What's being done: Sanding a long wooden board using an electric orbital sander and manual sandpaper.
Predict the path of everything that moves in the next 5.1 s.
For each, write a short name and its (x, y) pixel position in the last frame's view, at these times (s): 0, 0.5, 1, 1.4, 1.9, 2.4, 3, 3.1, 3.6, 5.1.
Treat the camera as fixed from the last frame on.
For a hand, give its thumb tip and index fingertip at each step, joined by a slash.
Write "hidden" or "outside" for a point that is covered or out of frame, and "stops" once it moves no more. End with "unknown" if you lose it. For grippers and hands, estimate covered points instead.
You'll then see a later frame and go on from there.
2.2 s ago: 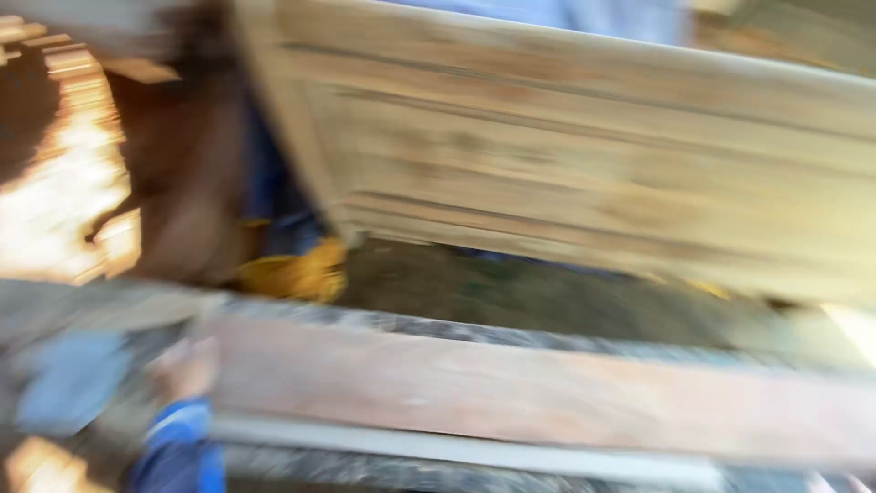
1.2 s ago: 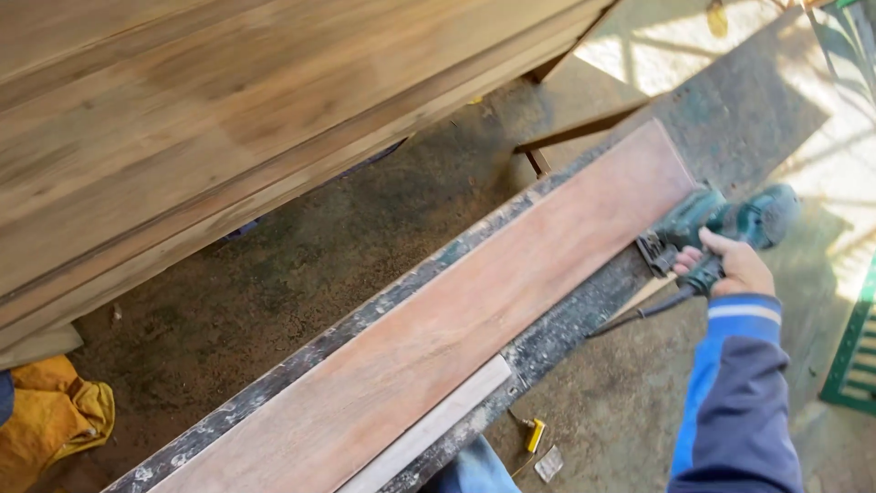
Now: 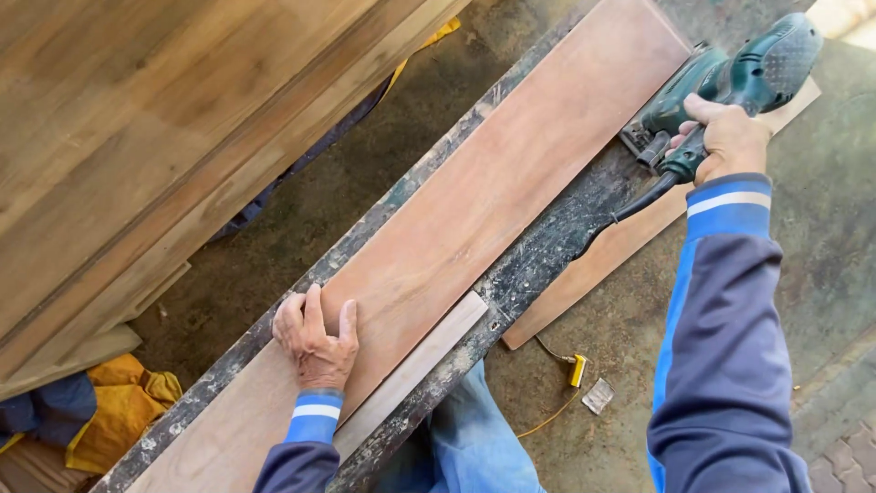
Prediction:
teal electric orbital sander: (725, 93) (715, 100) (716, 138) (758, 144) (519, 212) (433, 295) (352, 344) (339, 351) (274, 410) (305, 423)
left hand: (351, 305)/(316, 287) (351, 315)/(311, 298) (338, 322)/(302, 305) (351, 333)/(310, 320) (534, 321)/(472, 279) (377, 279)/(372, 297) (263, 332)/(282, 341) (245, 345)/(265, 349) (168, 409)/(196, 409) (232, 419)/(246, 414)
right hand: (693, 96)/(697, 107) (682, 108)/(683, 118) (699, 128)/(696, 141) (744, 202)/(748, 190) (599, 226)/(599, 201) (507, 286)/(497, 252) (429, 331)/(420, 302) (417, 336)/(409, 308) (351, 395)/(346, 364) (374, 425)/(377, 388)

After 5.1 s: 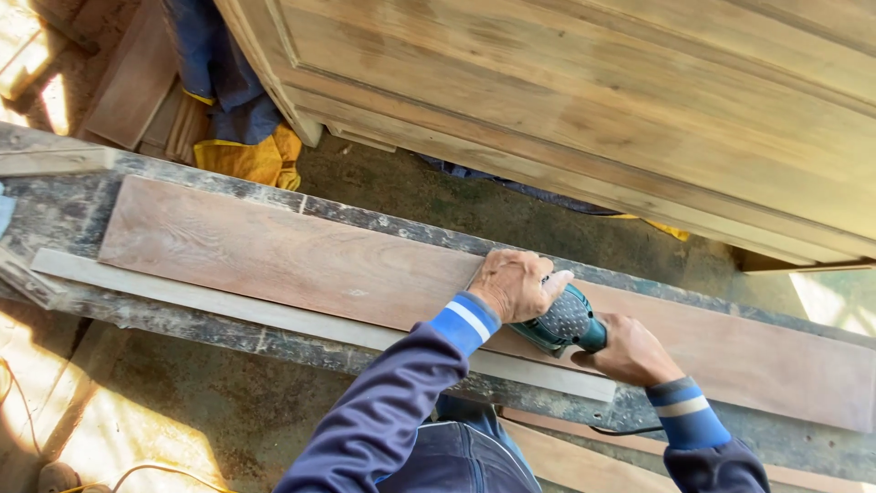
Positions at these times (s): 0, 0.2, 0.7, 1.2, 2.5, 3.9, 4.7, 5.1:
teal electric orbital sander: (553, 316) (588, 341) (540, 355) (438, 327) (114, 254) (482, 327) (433, 269) (336, 245)
left hand: (566, 277)/(544, 280) (600, 308)/(583, 308) (542, 322)/(526, 331) (416, 283)/(409, 297) (65, 205)/(80, 229) (450, 277)/(449, 292) (402, 212)/(402, 229) (290, 176)/(306, 203)
right hand: (577, 358)/(586, 343) (606, 383)/(613, 365) (573, 397)/(583, 375) (477, 365)/(487, 342) (168, 285)/(178, 267) (520, 369)/(533, 349) (472, 305)/(483, 289) (380, 275)/(389, 258)

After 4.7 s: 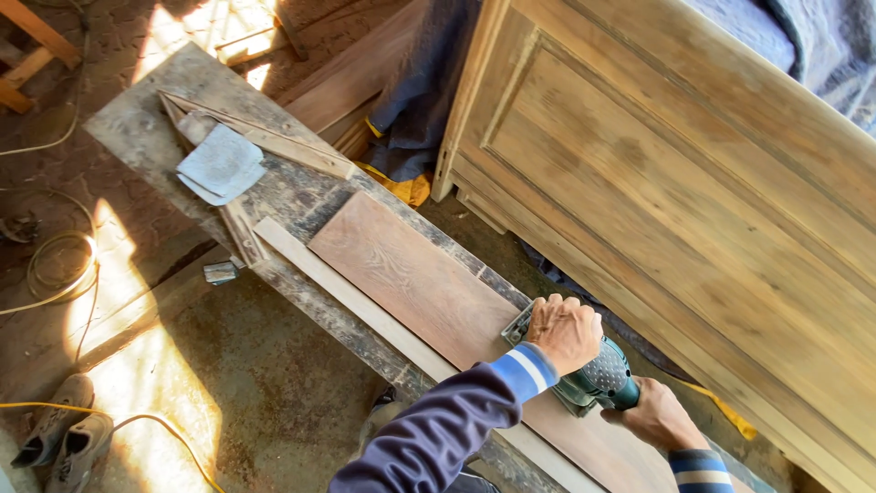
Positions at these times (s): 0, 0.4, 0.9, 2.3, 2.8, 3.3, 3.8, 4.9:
teal electric orbital sander: (591, 371) (520, 313) (437, 235) (471, 265) (464, 267) (382, 195) (366, 225) (626, 438)
left hand: (603, 320)/(589, 329) (526, 248)/(514, 268) (431, 170)/(430, 190) (463, 191)/(459, 218) (461, 200)/(453, 223) (374, 134)/(372, 160) (356, 163)/(354, 188) (651, 400)/(628, 393)
right hand: (606, 416)/(616, 404) (542, 354)/(550, 340) (455, 274)/(465, 264) (491, 306)/(499, 293) (480, 312)/(495, 305) (398, 239)/(410, 231) (389, 269)/(400, 257) (634, 492)/(647, 478)

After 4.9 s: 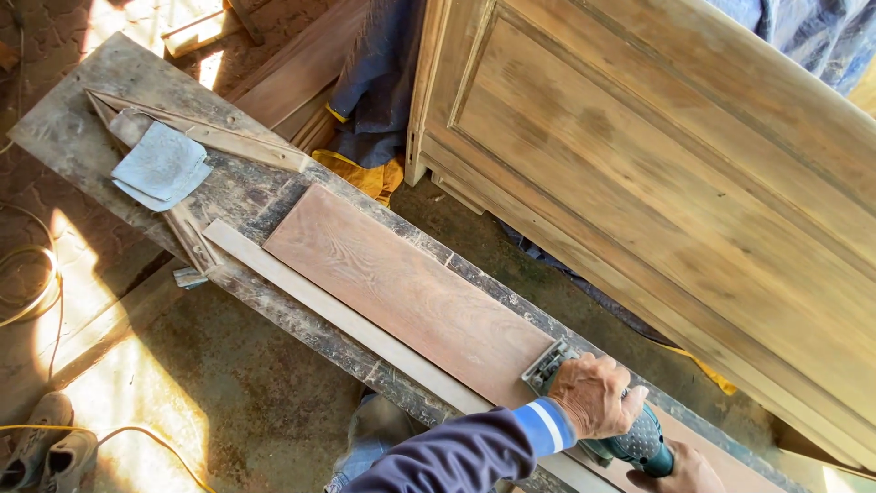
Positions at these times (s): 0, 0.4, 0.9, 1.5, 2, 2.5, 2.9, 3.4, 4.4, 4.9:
teal electric orbital sander: (620, 426) (569, 367) (459, 280) (335, 192) (305, 187) (294, 227) (307, 269) (431, 346) (444, 340) (324, 244)
left hand: (642, 391)/(619, 385) (580, 321)/(560, 325) (452, 227)/(441, 239) (318, 133)/(315, 148) (282, 129)/(280, 146) (269, 170)/(268, 184) (285, 219)/(281, 234) (419, 302)/(410, 314) (432, 290)/(426, 302) (305, 189)/(308, 204)
right hand: (631, 476)/(642, 459) (586, 410)/(600, 397) (488, 323)/(493, 308) (367, 233)/(378, 224) (337, 231)/(351, 217) (325, 269)/(339, 255) (339, 310)/(350, 294) (456, 386)/(461, 372) (471, 380)/(475, 362) (356, 285)/(368, 273)

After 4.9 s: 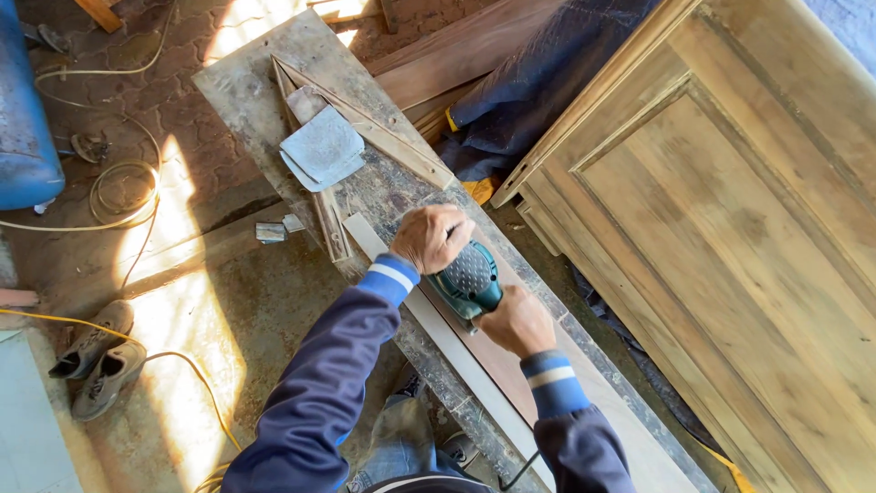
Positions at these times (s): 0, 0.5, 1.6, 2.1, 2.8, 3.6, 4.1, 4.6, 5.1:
teal electric orbital sander: (464, 277) (534, 360) (565, 333) (485, 236) (451, 229) (451, 301) (580, 449) outside (646, 476)
left hand: (471, 224)/(462, 236) (544, 309)/(529, 322) (581, 280)/(562, 287) (496, 178)/(483, 189) (454, 172)/(442, 184) (447, 251)/(434, 267) (594, 406)/(577, 414) outside (673, 446)/(643, 440)
right hand: (481, 323)/(491, 313) (547, 404)/(554, 389) (581, 382)/(584, 366) (500, 284)/(512, 274) (465, 276)/(477, 261) (472, 348)/(478, 336) outside/(595, 478) unknown

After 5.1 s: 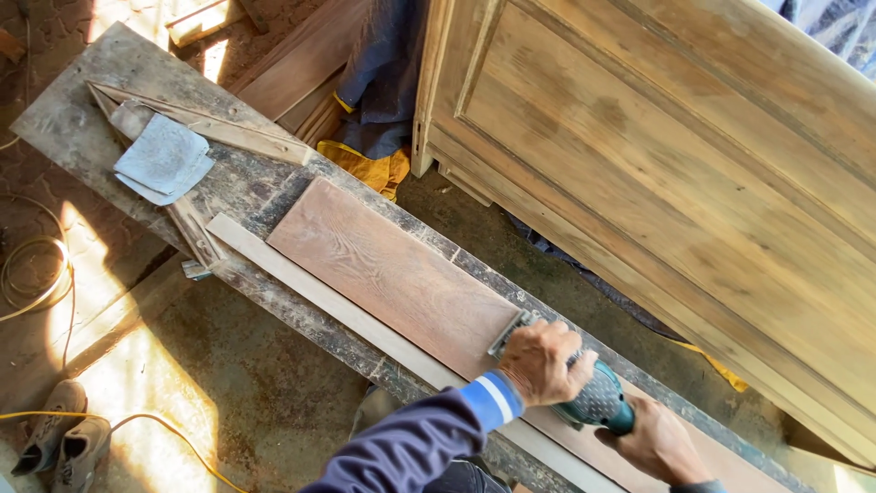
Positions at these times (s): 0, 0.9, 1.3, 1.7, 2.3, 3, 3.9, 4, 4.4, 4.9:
teal electric orbital sander: (583, 390) (440, 282) (564, 364) (684, 444) (661, 412) (469, 271) (379, 217) (406, 238) (421, 248) (310, 186)
left hand: (590, 353)/(568, 356) (431, 241)/(423, 246) (567, 325)/(552, 326) (704, 409)/(673, 408) (678, 382)/(650, 384) (455, 225)/(443, 236) (361, 163)/(358, 178) (388, 180)/(383, 196) (399, 192)/(392, 205) (282, 133)/(288, 150)
right hand: (602, 437)/(615, 425) (459, 323)/(474, 310) (574, 407)/(587, 390) (689, 491)/(695, 476) (677, 459)/(687, 444) (493, 315)/(498, 292) (410, 258)/(418, 245) (436, 280)/(444, 268) (449, 299)/(459, 284) (356, 228)/(361, 220)

